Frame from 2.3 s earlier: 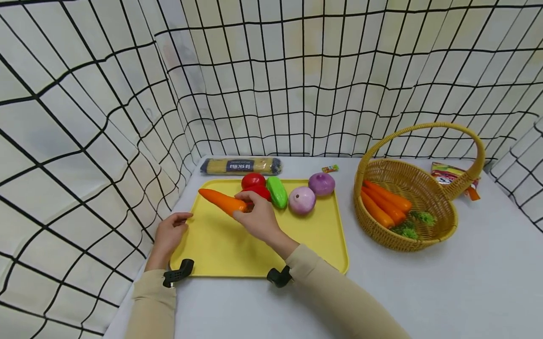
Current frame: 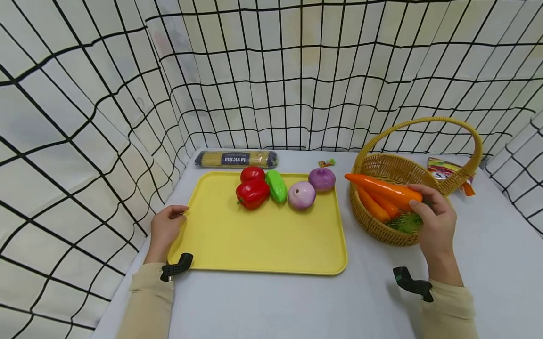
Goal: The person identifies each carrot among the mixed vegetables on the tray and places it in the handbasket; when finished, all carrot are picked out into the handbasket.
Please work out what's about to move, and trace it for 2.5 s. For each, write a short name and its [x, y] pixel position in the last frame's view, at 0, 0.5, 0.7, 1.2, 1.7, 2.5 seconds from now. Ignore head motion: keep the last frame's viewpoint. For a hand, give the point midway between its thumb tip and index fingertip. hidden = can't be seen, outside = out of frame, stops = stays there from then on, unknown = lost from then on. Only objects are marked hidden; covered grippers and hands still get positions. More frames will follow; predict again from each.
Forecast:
orange carrot with green leaves: [390, 191] [406, 189] [404, 188] [406, 191] [410, 192] [393, 186]
right hand: [400, 191] [413, 189] [407, 190] stops

